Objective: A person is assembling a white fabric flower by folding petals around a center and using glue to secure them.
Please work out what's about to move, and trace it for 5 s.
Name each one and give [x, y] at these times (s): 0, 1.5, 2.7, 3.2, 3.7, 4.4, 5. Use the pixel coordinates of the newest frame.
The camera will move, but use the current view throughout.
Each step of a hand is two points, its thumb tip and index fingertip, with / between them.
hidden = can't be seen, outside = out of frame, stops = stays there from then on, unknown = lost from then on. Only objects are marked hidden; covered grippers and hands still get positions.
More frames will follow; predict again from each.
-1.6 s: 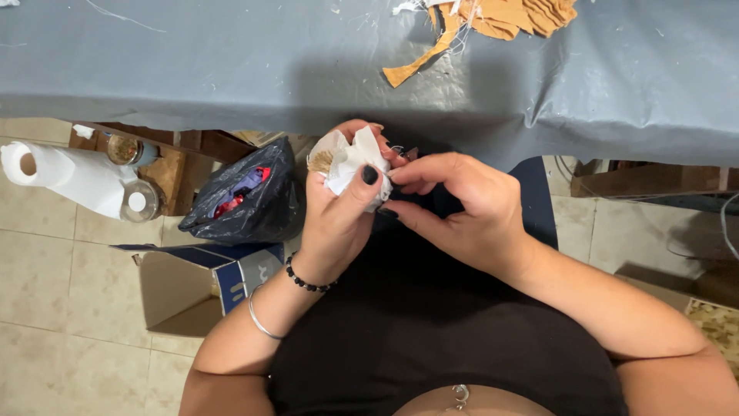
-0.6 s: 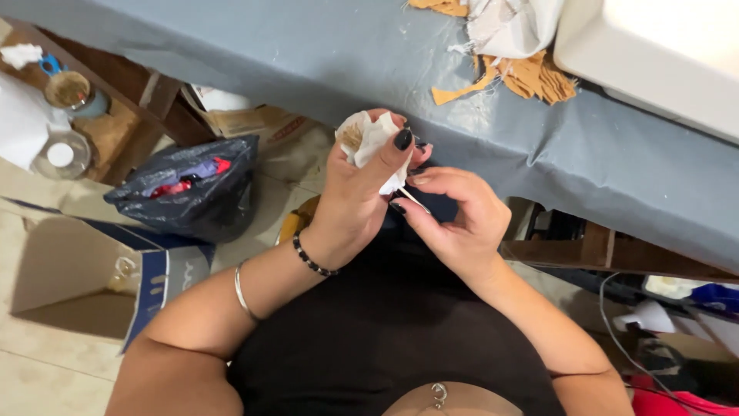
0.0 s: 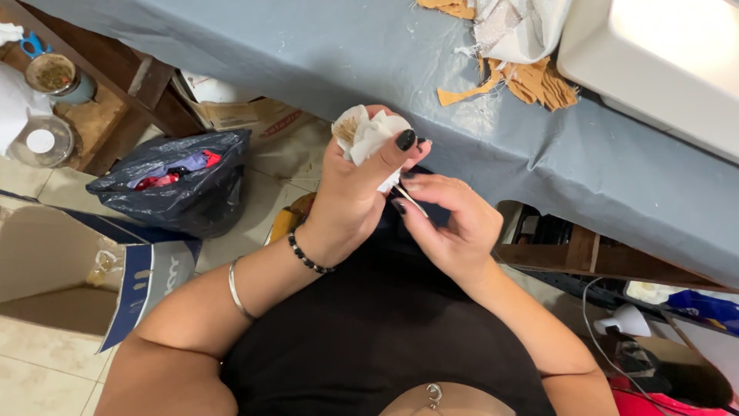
white fabric flower on a wooden stick: [372, 143] [353, 152] [361, 151] [368, 148] [374, 143] [365, 139] [373, 148]
left hand: [407, 137]/[388, 128] [382, 165]/[375, 139] [395, 160]/[386, 148] [395, 143]/[389, 133] [403, 144]/[394, 142] [400, 142]/[382, 135] [380, 151]/[394, 139]
right hand: [406, 201]/[413, 191] [410, 175]/[419, 155] [381, 189]/[395, 183] [395, 197]/[399, 191] [389, 186]/[412, 179] [386, 196]/[414, 186] [385, 195]/[407, 183]

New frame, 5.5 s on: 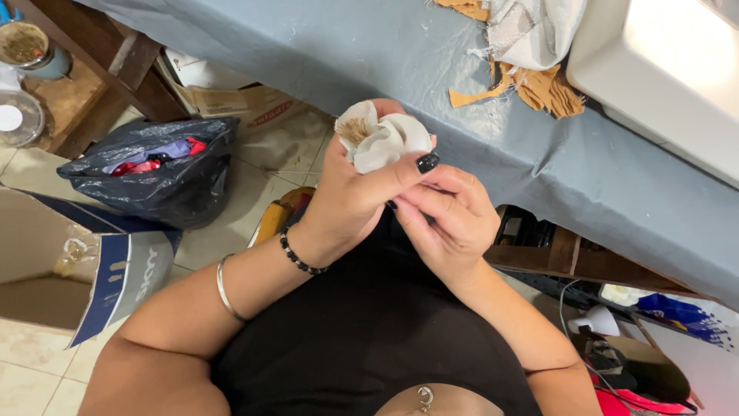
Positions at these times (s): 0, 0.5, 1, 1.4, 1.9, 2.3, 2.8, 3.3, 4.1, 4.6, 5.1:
white fabric flower on a wooden stick: [381, 139] [382, 140] [358, 129] [377, 136] [366, 134] [369, 135] [404, 218] [413, 224] [448, 188] [434, 169] [428, 162]
left hand: [428, 162]/[407, 129] [425, 163]/[407, 129] [401, 148]/[383, 114] [387, 161]/[404, 124] [410, 144]/[398, 126] [416, 153]/[405, 127] [436, 233]/[433, 201] [438, 225]/[443, 200] [400, 231]/[403, 162] [404, 208]/[412, 169] [398, 201]/[404, 157]
right hand: [400, 192]/[404, 186] [397, 190]/[405, 185] [424, 190]/[428, 186] [402, 189]/[409, 175] [403, 196]/[399, 189] [395, 187]/[404, 186] [411, 207]/[424, 184] [417, 203]/[419, 201] [419, 208]/[435, 178] [426, 200]/[441, 186] [435, 194]/[437, 172]

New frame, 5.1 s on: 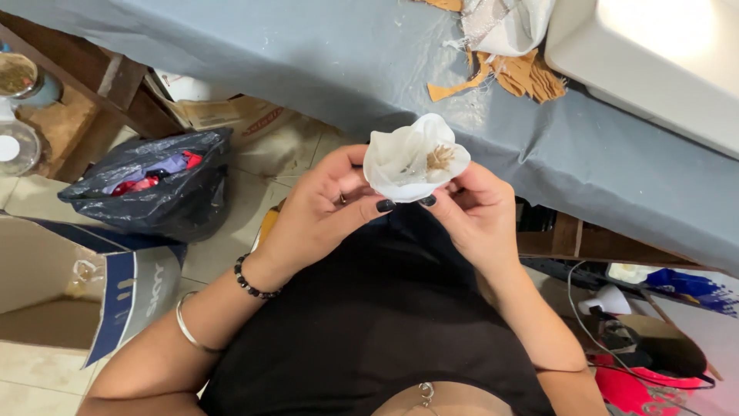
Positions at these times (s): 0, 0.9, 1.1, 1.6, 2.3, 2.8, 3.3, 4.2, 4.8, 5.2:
white fabric flower on a wooden stick: [413, 159] [428, 146] [408, 152] [396, 176] [353, 165] [276, 133] [215, 117] [208, 110] [212, 104] [213, 106]
clear glue bottle with green and blue label: hidden hidden hidden hidden hidden hidden hidden hidden [444, 30] [362, 39]
left hand: [386, 202]/[389, 157] [410, 194]/[390, 126] [411, 209]/[400, 139] [422, 227]/[400, 118] [372, 188]/[344, 135] [304, 148]/[265, 107] [215, 118]/[218, 83] [197, 106]/[214, 74] [207, 97]/[216, 74] [211, 100]/[221, 79]
right hand: [424, 191]/[425, 169] [440, 183]/[481, 129] [434, 193]/[474, 127] [425, 201]/[461, 148] [391, 195]/[396, 184] outside outside outside [446, 35]/outside [253, 81]/[317, 2]

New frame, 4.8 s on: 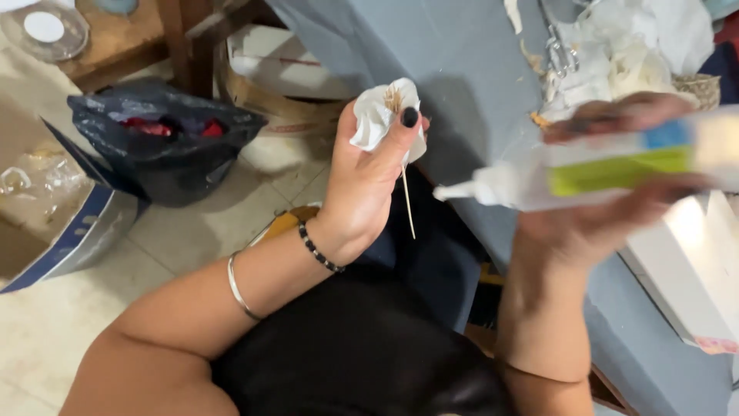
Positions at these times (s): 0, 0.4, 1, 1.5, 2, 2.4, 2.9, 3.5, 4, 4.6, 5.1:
white fabric flower on a wooden stick: [388, 120] [394, 123] [398, 129] [399, 129] [396, 125] [411, 131] [414, 131] [413, 130] [412, 127] [423, 132] [423, 136]
clear glue bottle with green and blue label: [612, 165] [560, 144] [555, 139] [571, 149] [658, 259] [583, 170] [559, 166] [565, 147] [644, 237] [605, 182] [574, 170]
left hand: [407, 118]/[392, 98] [411, 122]/[403, 105] [417, 129]/[405, 108] [418, 130]/[405, 109] [415, 129]/[393, 105] [427, 133]/[410, 108] [431, 133]/[415, 109] [431, 133]/[414, 109] [428, 131]/[409, 105] [436, 136]/[417, 111] [439, 138]/[422, 116]
right hand: [692, 188]/[649, 121] [576, 156]/[572, 114] [566, 131]/[557, 112] [568, 153]/[595, 99] [638, 149]/[717, 240] [605, 165]/[605, 134] [544, 158]/[556, 133] [573, 131]/[591, 105] outside [614, 184]/[618, 146] [568, 163]/[578, 139]

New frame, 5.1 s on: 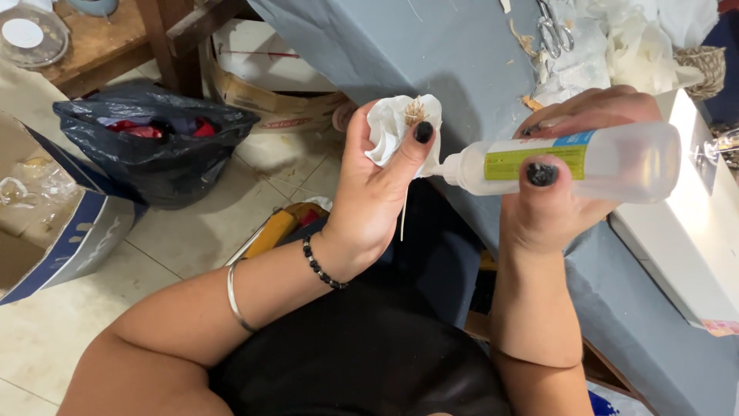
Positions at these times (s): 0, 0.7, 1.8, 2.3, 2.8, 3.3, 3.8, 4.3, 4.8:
white fabric flower on a wooden stick: [403, 131] [404, 132] [411, 143] [408, 146] [391, 129] [402, 134] [413, 139] [425, 139] [440, 152]
clear glue bottle with green and blue label: [557, 163] [553, 168] [581, 246] [687, 151] [738, 147] [622, 95] [616, 90] [538, 95] [538, 95]
left hand: [418, 132]/[402, 109] [419, 132]/[404, 109] [417, 131]/[404, 115] [410, 130]/[404, 115] [398, 119]/[380, 98] [403, 119]/[396, 100] [414, 125]/[411, 105] [440, 140]/[419, 107] [467, 160]/[442, 123]
right hand: [546, 157]/[561, 127] [532, 162]/[554, 133] [589, 292]/[600, 218] outside/[690, 117] outside/[718, 135] [612, 140]/[601, 87] [545, 102]/[566, 70] [505, 159]/[506, 159] [446, 190]/[454, 195]

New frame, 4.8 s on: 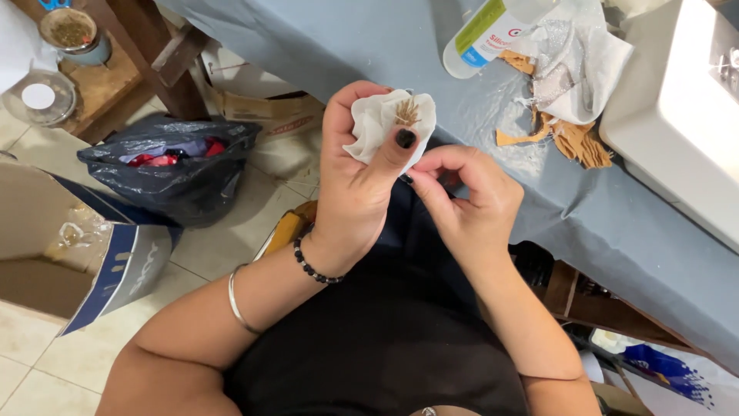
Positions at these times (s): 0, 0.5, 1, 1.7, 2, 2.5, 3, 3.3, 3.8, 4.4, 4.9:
white fabric flower on a wooden stick: [390, 129] [392, 130] [407, 150] [462, 190] [440, 194] [443, 226] [438, 263] [441, 251] [432, 233] [427, 210] [423, 215]
left hand: [405, 133]/[383, 98] [406, 136]/[386, 100] [427, 162]/[404, 114] [497, 274]/[485, 136] [434, 247]/[434, 131] [433, 244]/[447, 196] [459, 299]/[470, 219] [461, 277]/[468, 214] [459, 268]/[458, 202] [429, 256]/[430, 159] [469, 265]/[457, 193]
right hand: [412, 166]/[422, 170] [417, 176]/[429, 181] [418, 199]/[428, 173] [437, 220]/[450, 194] [438, 225]/[445, 193] [441, 246]/[446, 212] [444, 279]/[456, 240] [445, 277]/[465, 241] [448, 277]/[471, 239] [454, 244]/[436, 244] [444, 242]/[429, 240]

